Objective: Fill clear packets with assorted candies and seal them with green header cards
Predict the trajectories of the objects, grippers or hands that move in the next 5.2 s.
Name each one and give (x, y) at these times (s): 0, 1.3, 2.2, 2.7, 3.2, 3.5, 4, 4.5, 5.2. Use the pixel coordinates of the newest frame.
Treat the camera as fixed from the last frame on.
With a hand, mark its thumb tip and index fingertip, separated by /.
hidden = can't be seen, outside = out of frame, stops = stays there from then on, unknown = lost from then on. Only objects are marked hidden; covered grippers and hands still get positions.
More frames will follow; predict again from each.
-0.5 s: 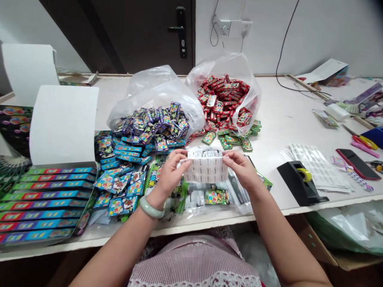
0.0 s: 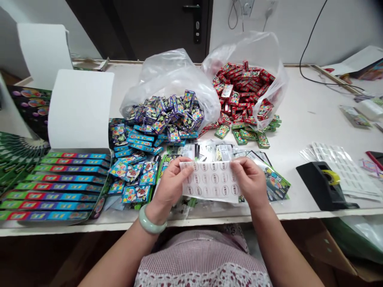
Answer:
white sticker sheet: (212, 180) (204, 203) (202, 211) (197, 186) (222, 188) (218, 191) (215, 198) stops
small green candy pack: (241, 199) hidden hidden (232, 197) (237, 194) (227, 194) (223, 201) stops
green and black printed packet: hidden hidden hidden hidden (167, 181) (167, 181) (165, 188) (164, 189) (164, 193)
left hand: (194, 168)/(190, 165) (193, 186)/(192, 187) (194, 191)/(192, 190) (190, 175)/(186, 169) (211, 176)/(208, 171) (208, 182)/(205, 166) (175, 215)/(174, 195) (158, 223)/(161, 214) (150, 203)/(146, 183)
right hand: (232, 164)/(232, 170) (219, 193)/(217, 181) (206, 193)/(213, 199) (233, 201)/(230, 186) (248, 202)/(244, 191) (233, 200)/(229, 193) (175, 166)/(175, 160) (185, 210)/(167, 196) (196, 182)/(190, 183)

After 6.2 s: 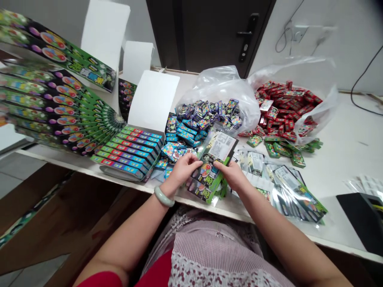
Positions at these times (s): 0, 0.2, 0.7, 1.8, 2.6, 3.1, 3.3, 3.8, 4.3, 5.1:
green and black printed packet: (212, 166) (199, 157) (203, 171) (217, 167) (211, 181) (216, 204) (215, 212) (208, 212) (200, 220) (214, 221)
green and black printed packet: (215, 170) (215, 171) (212, 161) stops
left hand: (202, 162)/(198, 162) (190, 156)/(190, 156) (192, 174)/(194, 175) (200, 173)/(205, 164) (203, 169)/(203, 166) (205, 185)/(204, 166) (203, 189)/(204, 175) (205, 181)/(202, 176) (197, 178)/(195, 185) (208, 194)/(210, 190)
right hand: (215, 163)/(213, 161) (218, 163)/(217, 159) (218, 154)/(218, 145) (223, 166)/(217, 169) (213, 195)/(216, 192) (233, 185)/(237, 167) (232, 189)/(226, 182) (226, 185)/(225, 184) (214, 182)/(215, 187) (234, 195)/(232, 196)

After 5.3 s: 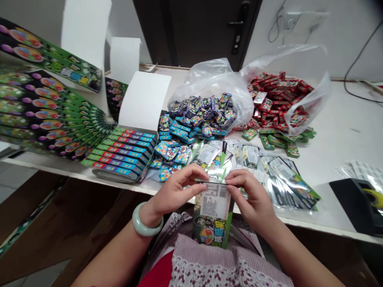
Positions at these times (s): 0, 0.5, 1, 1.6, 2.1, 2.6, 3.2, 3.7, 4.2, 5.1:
small green candy pack: (250, 134) (250, 134) (250, 134) (250, 134) (250, 134) (250, 134) (250, 134) (250, 134) (250, 134) (254, 125)
green and black printed packet: (213, 214) (217, 204) (219, 201) (216, 201) (216, 202) (218, 204) (212, 207) (214, 208) (209, 196) (194, 168)
left hand: (205, 187)/(208, 183) (205, 174)/(207, 174) (206, 174)/(209, 172) (205, 174)/(207, 173) (204, 174)/(207, 174) (210, 175)/(211, 175) (211, 173)/(210, 177) (217, 177)/(211, 173) (202, 165)/(201, 161) (180, 168)/(171, 162)
right hand: (230, 188)/(227, 189) (268, 168)/(265, 166) (268, 175)/(266, 177) (265, 176)/(263, 177) (268, 175)/(265, 175) (261, 169)/(262, 171) (216, 170)/(220, 173) (216, 170)/(217, 169) (223, 163)/(219, 164) (254, 125)/(254, 127)

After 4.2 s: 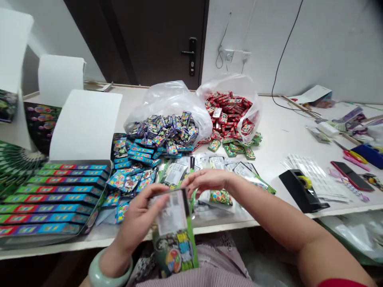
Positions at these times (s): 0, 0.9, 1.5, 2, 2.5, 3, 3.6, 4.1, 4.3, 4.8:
small green candy pack: (214, 145) (217, 138) (189, 182) (205, 173) (196, 189) (199, 195) (199, 194) (199, 186) (199, 185) (199, 191)
green and black printed packet: (174, 231) (161, 197) (161, 198) (167, 198) (163, 196) (165, 201) (160, 200) (163, 202) (163, 202) (167, 202)
left hand: (163, 195)/(163, 190) (142, 202)/(132, 196) (187, 186)/(187, 183) (180, 214)/(176, 180) (169, 214)/(167, 178) (170, 220)/(171, 183) (164, 215)/(162, 180) (166, 221)/(166, 183) (166, 221)/(165, 183) (171, 222)/(169, 183)
right hand: (189, 185)/(186, 186) (217, 139)/(217, 140) (193, 171)/(188, 165) (202, 185)/(200, 166) (200, 201)/(188, 181) (204, 210)/(191, 189) (204, 208)/(188, 187) (205, 200)/(191, 179) (204, 198)/(191, 177) (205, 202)/(189, 185)

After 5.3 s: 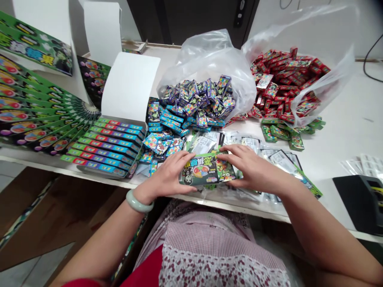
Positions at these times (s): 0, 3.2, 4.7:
green and black printed packet: (191, 171) (183, 155) (180, 175)
small red candy pack: hidden (258, 108) (218, 174)
left hand: (195, 189)/(197, 155) (182, 167)/(180, 137) (186, 193)/(184, 156)
right hand: (228, 179)/(216, 159) (261, 110)/(259, 105) (223, 197)/(215, 180)

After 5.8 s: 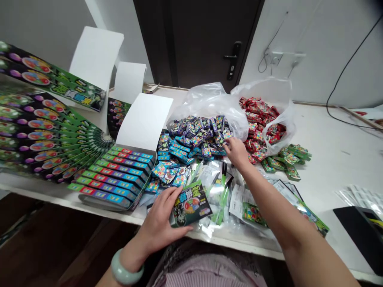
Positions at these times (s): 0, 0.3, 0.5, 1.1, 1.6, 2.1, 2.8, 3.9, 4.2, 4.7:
green and black printed packet: (183, 207) (179, 200) (173, 200) (181, 203) (180, 210) (177, 212) (178, 214) (158, 220) (146, 227) (158, 212)
small purple candy pack: hidden (219, 142) (217, 151) (209, 190) (211, 202) (209, 205) (209, 204) hidden hidden hidden
small blue candy pack: hidden hidden hidden hidden hidden hidden hidden (160, 178) (158, 175) (194, 181)
left hand: (187, 223)/(183, 187) (181, 216)/(177, 183) (178, 213)/(172, 182) (188, 222)/(180, 186) (186, 229)/(180, 192) (185, 234)/(181, 193) (183, 238)/(182, 194) (169, 237)/(161, 199) (155, 244)/(146, 207) (167, 226)/(156, 194)
right hand: (223, 146)/(222, 143) (221, 142)/(222, 140) (224, 155)/(222, 152) (217, 198)/(212, 175) (217, 203)/(209, 188) (215, 219)/(200, 190) (214, 221)/(196, 193) (181, 194)/(181, 181) (156, 180)/(161, 173) (194, 183)/(200, 165)

